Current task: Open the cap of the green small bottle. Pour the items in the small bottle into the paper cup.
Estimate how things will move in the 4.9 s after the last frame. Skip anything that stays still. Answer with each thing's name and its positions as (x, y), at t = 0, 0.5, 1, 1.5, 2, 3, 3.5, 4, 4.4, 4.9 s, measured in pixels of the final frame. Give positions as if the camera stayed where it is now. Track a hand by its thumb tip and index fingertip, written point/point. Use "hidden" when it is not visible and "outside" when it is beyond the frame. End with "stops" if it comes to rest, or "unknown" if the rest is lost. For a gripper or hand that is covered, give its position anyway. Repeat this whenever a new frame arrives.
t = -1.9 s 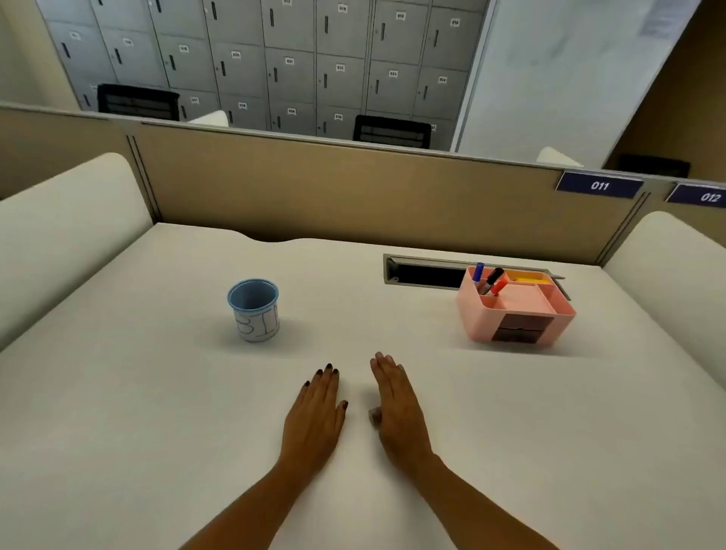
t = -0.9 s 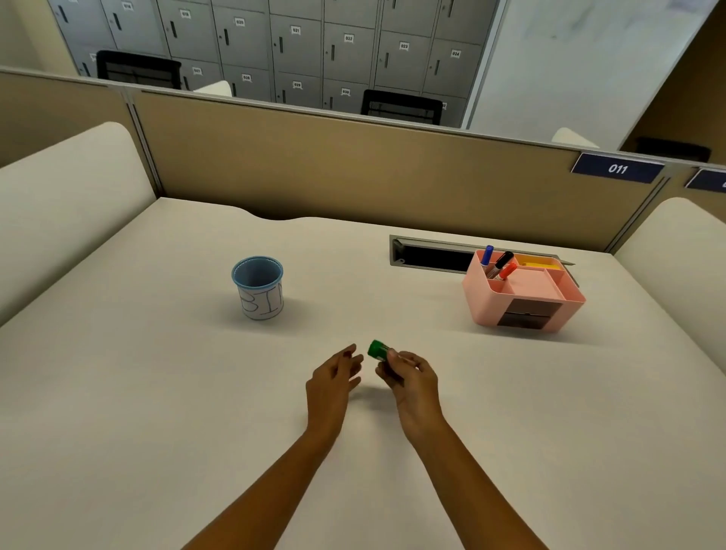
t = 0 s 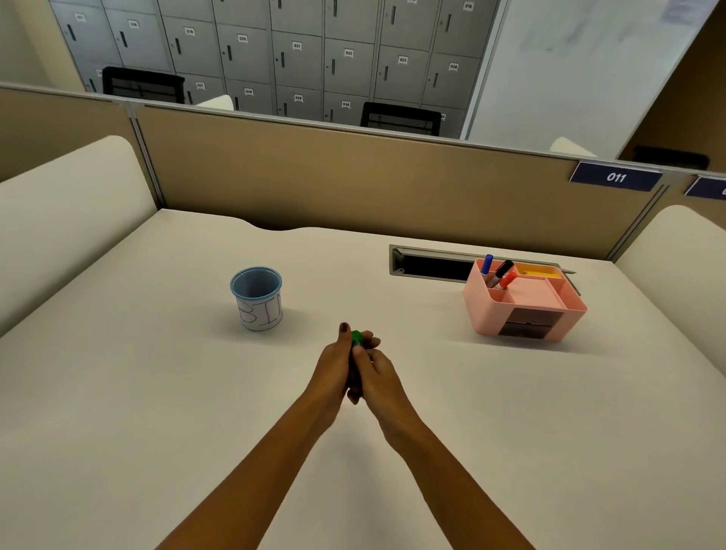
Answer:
small clear bottle: (355, 366) (350, 360) (345, 353) (340, 346) (344, 332) (363, 341) (335, 313) (285, 271) (270, 266) (268, 269)
green bottle cap: (356, 338) (350, 332) (344, 336) (336, 325) (334, 306) (329, 393) (336, 395) stops
left hand: (346, 326)/(376, 337) (340, 317)/(357, 330) (333, 319)/(351, 333) (326, 310)/(352, 324) (316, 290)/(352, 302) (340, 394)/(331, 387) (281, 352)/(258, 341) (274, 310)/(227, 300) (276, 310)/(242, 296) (276, 307)/(242, 295)
right hand: (357, 345)/(345, 353) (352, 342)/(337, 347) (346, 346)/(335, 348) (341, 342)/(335, 329) (338, 335)/(337, 323) (358, 344)/(364, 340) (340, 319)/(341, 310) (288, 269)/(300, 258) (272, 265)/(292, 241) (268, 269)/(278, 253)

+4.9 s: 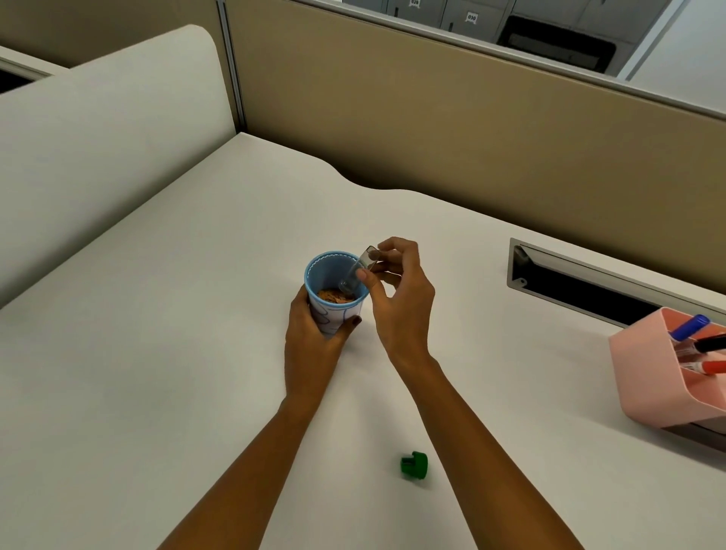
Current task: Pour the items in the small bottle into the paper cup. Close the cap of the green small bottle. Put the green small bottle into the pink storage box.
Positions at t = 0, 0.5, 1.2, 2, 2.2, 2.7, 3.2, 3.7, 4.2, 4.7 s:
small clear bottle: (360, 269) (437, 316) (488, 402) (455, 458) (457, 466) (443, 460) (433, 470) (435, 475) (442, 447) (505, 450)
green bottle cap: (415, 465) (415, 465) (418, 459) (406, 415) (416, 413) (421, 416) (443, 423) (446, 429) (431, 409) (488, 410)
left hand: (357, 316)/(316, 284) (338, 332)/(300, 297) (429, 463)/(439, 427) (408, 413)/(417, 410) (418, 419)/(428, 410) (422, 424)/(433, 411) (438, 423)/(457, 430) (442, 426)/(460, 435) (430, 408)/(441, 409) (458, 418)/(438, 388)
right hand: (359, 269)/(378, 249) (449, 320)/(475, 312) (505, 421)/(494, 407) (455, 472)/(483, 460) (443, 469)/(469, 458) (458, 458)/(443, 475) (408, 513)/(446, 402) (407, 506)/(440, 421) (435, 464)/(458, 420) (515, 470)/(523, 447)

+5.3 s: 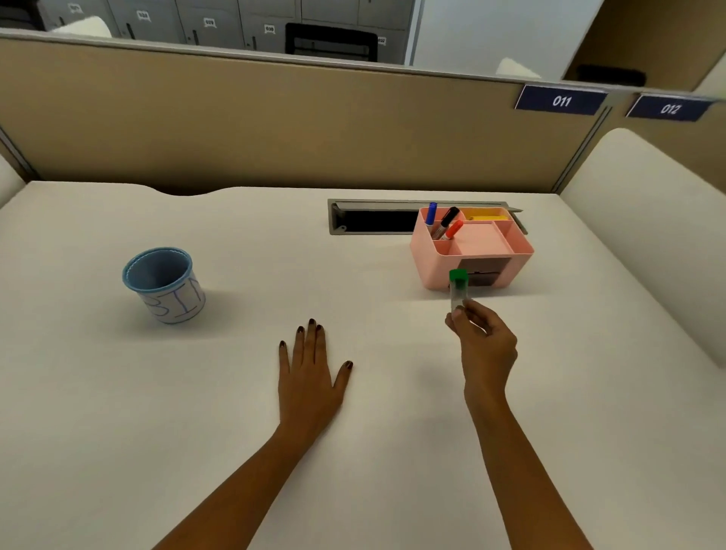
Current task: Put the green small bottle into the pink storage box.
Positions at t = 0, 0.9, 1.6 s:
small clear bottle: (458, 297) (500, 232) (499, 237)
green bottle cap: (458, 277) (494, 216) (492, 223)
right hand: (458, 310)/(466, 303) (500, 229)/(512, 224) (501, 235)/(513, 231)

